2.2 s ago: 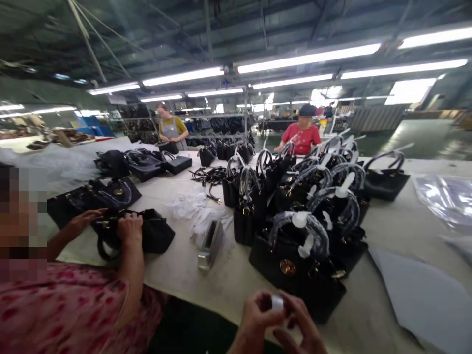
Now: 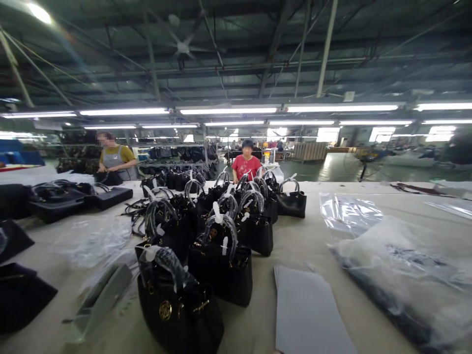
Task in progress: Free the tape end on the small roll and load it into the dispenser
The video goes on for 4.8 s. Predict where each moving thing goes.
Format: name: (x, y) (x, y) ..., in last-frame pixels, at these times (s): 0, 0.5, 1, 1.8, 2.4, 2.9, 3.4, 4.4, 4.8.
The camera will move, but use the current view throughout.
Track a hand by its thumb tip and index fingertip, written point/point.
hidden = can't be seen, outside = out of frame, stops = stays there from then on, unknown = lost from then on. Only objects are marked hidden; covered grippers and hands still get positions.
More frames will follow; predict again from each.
small roll of clear tape: hidden (297, 310) (354, 294) (373, 271) (360, 270) (356, 271) (350, 271) (347, 271) (347, 272)

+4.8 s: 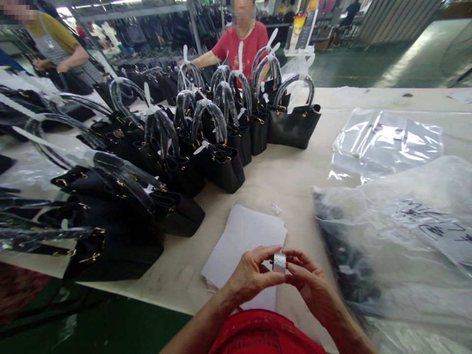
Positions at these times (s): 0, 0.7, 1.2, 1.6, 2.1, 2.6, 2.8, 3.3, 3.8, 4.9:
small roll of clear tape: (280, 264) (280, 266) (279, 266) (279, 265) (277, 267) (276, 271) (276, 267) (275, 267) (275, 267) (273, 272)
left hand: (289, 281)/(287, 249) (289, 283)/(288, 253) (287, 284)/(288, 254) (287, 282)/(287, 252) (284, 285)/(289, 257) (281, 290)/(289, 274) (282, 284)/(287, 264) (282, 283)/(284, 263) (282, 284)/(285, 260) (278, 288)/(284, 267)
right hand: (289, 264)/(284, 255) (289, 268)/(283, 256) (289, 267)/(284, 257) (288, 265)/(283, 257) (289, 268)/(284, 259) (286, 273)/(284, 268) (285, 270)/(282, 263) (285, 268)/(281, 263) (285, 268)/(282, 263) (280, 271)/(280, 266)

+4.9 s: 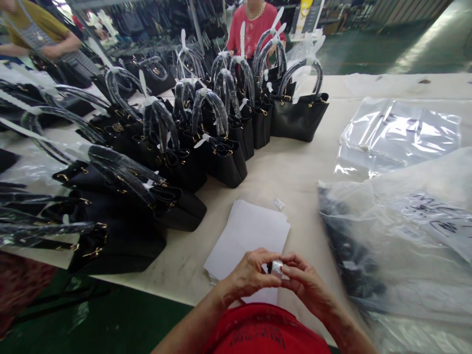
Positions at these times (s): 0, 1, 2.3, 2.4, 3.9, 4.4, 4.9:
left hand: (281, 285)/(287, 264) (284, 275)/(282, 250) (278, 277)/(272, 262) (277, 275)/(273, 262) (279, 290)/(279, 259) stops
right hand: (283, 268)/(283, 263) (287, 271)/(285, 255) (286, 265)/(280, 266) (285, 270)/(276, 264) (284, 271)/(283, 272) stops

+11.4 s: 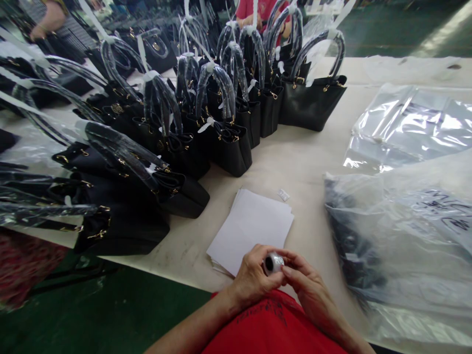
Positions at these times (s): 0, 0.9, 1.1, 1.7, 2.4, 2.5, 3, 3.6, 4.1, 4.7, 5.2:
left hand: (281, 273)/(282, 255) (282, 262)/(278, 247) (284, 260)/(280, 245) (282, 262)/(278, 245) (284, 264)/(279, 246) (283, 264)/(279, 247) (281, 266)/(279, 249) (278, 265)/(276, 250) (279, 267)/(275, 251) (277, 263)/(272, 246) (273, 265)/(271, 247)
right hand: (284, 267)/(275, 254) (284, 257)/(276, 247) (286, 253)/(277, 245) (286, 260)/(276, 246) (292, 262)/(285, 252) (289, 265)/(282, 257) (286, 265)/(277, 263) (287, 260)/(280, 258) (284, 264)/(279, 261) (284, 262)/(277, 258) (287, 270)/(278, 268)

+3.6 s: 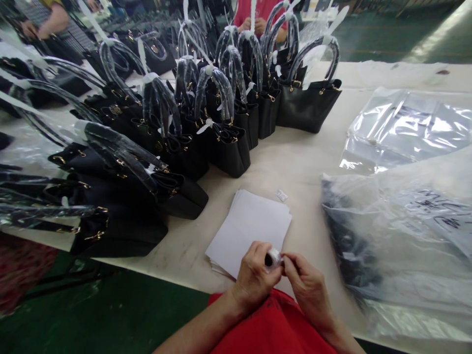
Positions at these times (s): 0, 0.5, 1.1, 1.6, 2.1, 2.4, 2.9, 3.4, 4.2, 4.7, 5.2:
small roll of clear tape: (273, 259) (269, 259) (268, 256) (268, 258) (270, 257) (270, 257) (271, 258) (271, 255) (270, 247) (283, 262) (275, 251)
left hand: (276, 264)/(274, 250) (277, 266)/(273, 250) (276, 262)/(270, 246) (272, 265)/(269, 246) (276, 265)/(272, 246) (277, 264)/(273, 246) (275, 265)/(275, 245) (275, 263)/(273, 243) (286, 262)/(268, 240) (282, 272)/(274, 255) (285, 266)/(274, 244)
right hand: (285, 258)/(278, 257) (283, 263)/(277, 260) (282, 261)/(275, 257) (285, 269)/(277, 267) (288, 262)/(281, 262) (288, 269)/(278, 264) (281, 259)/(280, 261) (280, 262)/(282, 266) (274, 260)/(277, 249) (289, 265)/(278, 252) (285, 257)/(280, 253)

